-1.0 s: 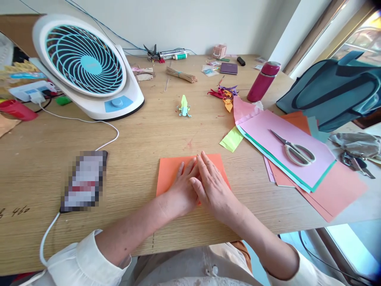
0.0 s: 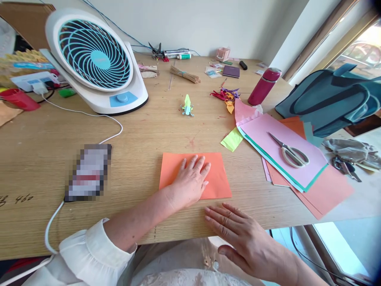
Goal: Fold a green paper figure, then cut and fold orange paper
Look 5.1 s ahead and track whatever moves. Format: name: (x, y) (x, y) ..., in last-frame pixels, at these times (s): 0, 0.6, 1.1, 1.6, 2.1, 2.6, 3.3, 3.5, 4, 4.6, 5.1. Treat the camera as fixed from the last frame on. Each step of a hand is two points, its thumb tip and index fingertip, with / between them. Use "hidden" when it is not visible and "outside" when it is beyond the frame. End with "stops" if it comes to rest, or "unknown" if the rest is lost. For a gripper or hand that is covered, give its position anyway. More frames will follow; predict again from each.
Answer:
folded orange paper: (194, 176) (192, 175) (193, 177) (195, 178) (194, 178) (195, 177) (205, 188) (203, 185) (198, 180) (201, 167) (193, 161)
left hand: (206, 180)/(209, 165) (212, 181)/(208, 162) (212, 186)/(208, 164) (195, 187)/(190, 165) (166, 181)/(164, 162) (181, 173)/(173, 158) (191, 168)/(188, 165) (197, 158)/(198, 151) (194, 144)/(189, 148) (185, 140)/(181, 147) (198, 177)/(204, 161)
right hand: (220, 247)/(206, 216) (211, 164)/(200, 152) (209, 167)/(197, 155) (209, 169)/(195, 156) (210, 168)/(197, 156) (207, 162)/(206, 150) (208, 163)/(207, 154) (214, 161)/(214, 165) (215, 156)/(217, 165) (220, 151)/(215, 147) (209, 164)/(203, 154)

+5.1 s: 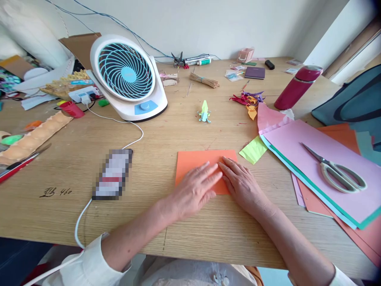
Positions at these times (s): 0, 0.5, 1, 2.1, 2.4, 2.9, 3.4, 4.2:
folded orange paper: (207, 172) (206, 171) (215, 175) (215, 176) (207, 172) (194, 183) (193, 194) (193, 194)
left hand: (212, 191)/(219, 174) (216, 225)/(224, 195) (198, 208)/(206, 196) (196, 202)/(205, 193) (191, 190)/(198, 186) (190, 188)/(198, 181) (204, 177)/(215, 169) (204, 174)/(218, 166)
right hand: (225, 176)/(218, 164) (231, 181)/(219, 174) (226, 211)/(212, 203) (252, 234)/(239, 231) (233, 220)/(223, 208) (233, 197)/(225, 181) (228, 186)/(214, 175) (227, 212)/(216, 195)

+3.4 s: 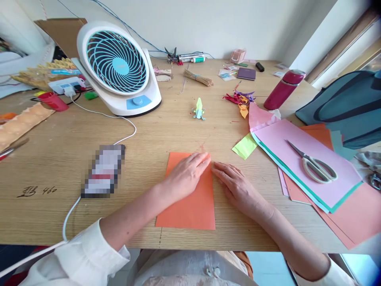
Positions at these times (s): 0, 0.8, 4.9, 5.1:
white-handled scissors: (310, 160) (310, 160) (286, 147) (262, 137)
left hand: (199, 172)/(210, 164) (199, 170)/(212, 161) (205, 166)/(208, 152) (197, 160)/(200, 152)
right hand: (222, 180)/(209, 170) (221, 204)/(211, 189) (283, 160)/(285, 156) (254, 148)/(255, 147)

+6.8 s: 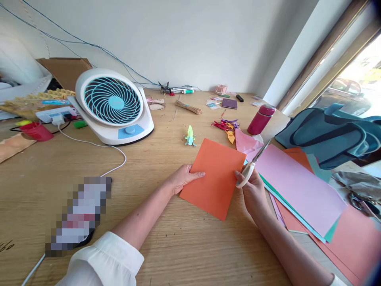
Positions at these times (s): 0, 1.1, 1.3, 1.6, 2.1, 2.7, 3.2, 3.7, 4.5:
folded orange paper: (213, 177) (181, 146) stops
white-handled scissors: (252, 165) (220, 191) (219, 192) (218, 194) (220, 193) (220, 190) stops
left hand: (207, 175)/(208, 172) (172, 144)/(173, 143) (172, 144)/(173, 144) (172, 143)/(175, 143) (173, 143)/(175, 144) (174, 144)/(176, 142) (174, 146)/(175, 142) (172, 146)/(171, 142) (172, 143)/(175, 140)
right hand: (236, 172)/(241, 170) (228, 192)/(212, 204) (226, 195)/(209, 204) (225, 201)/(209, 208) (227, 198)/(209, 205) (228, 196)/(212, 204) (227, 195)/(211, 202) (229, 201)/(209, 203) (230, 195)/(212, 204)

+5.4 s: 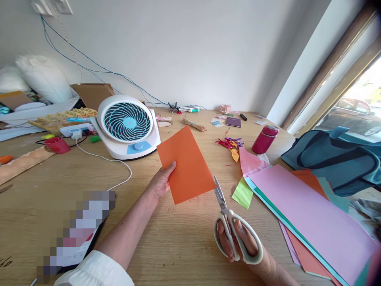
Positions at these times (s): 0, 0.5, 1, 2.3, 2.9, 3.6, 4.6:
folded orange paper: (185, 164) (186, 165) (189, 169) (193, 171) (194, 172) (198, 175) (199, 176)
left hand: (177, 162)/(180, 158) (177, 162)/(179, 159) (180, 165)/(182, 161) (184, 166)/(186, 162) (185, 167)/(187, 164) (188, 170)/(191, 166) (190, 171)/(193, 166)
right hand: (235, 221)/(219, 233) (233, 223)/(214, 225) (233, 221)/(217, 231) (237, 221)/(219, 231) (234, 222)/(220, 235) (237, 218)/(220, 230) (239, 217)/(223, 228)

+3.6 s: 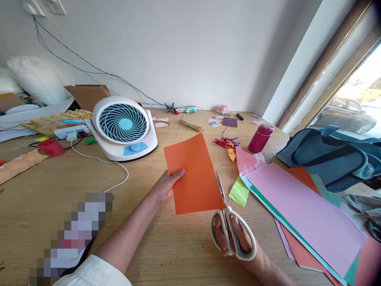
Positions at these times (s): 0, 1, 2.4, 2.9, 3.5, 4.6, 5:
folded orange paper: (194, 175) (196, 175) (196, 175) (196, 176) (197, 176) (192, 188) (204, 211)
white-handled scissors: (226, 211) (229, 211) (230, 207) (230, 208) (231, 208) (244, 191) (245, 201)
left hand: (184, 170)/(187, 166) (187, 171)/(189, 166) (188, 171)/(190, 165) (188, 172)/(191, 166) (189, 172)/(191, 167) (189, 178)/(193, 176) (202, 197)/(205, 198)
right hand: (232, 216)/(216, 228) (234, 215)/(218, 226) (238, 209)/(219, 222) (238, 208)/(220, 222) (238, 209)/(220, 222) (231, 208)/(231, 195) (231, 208)/(232, 202)

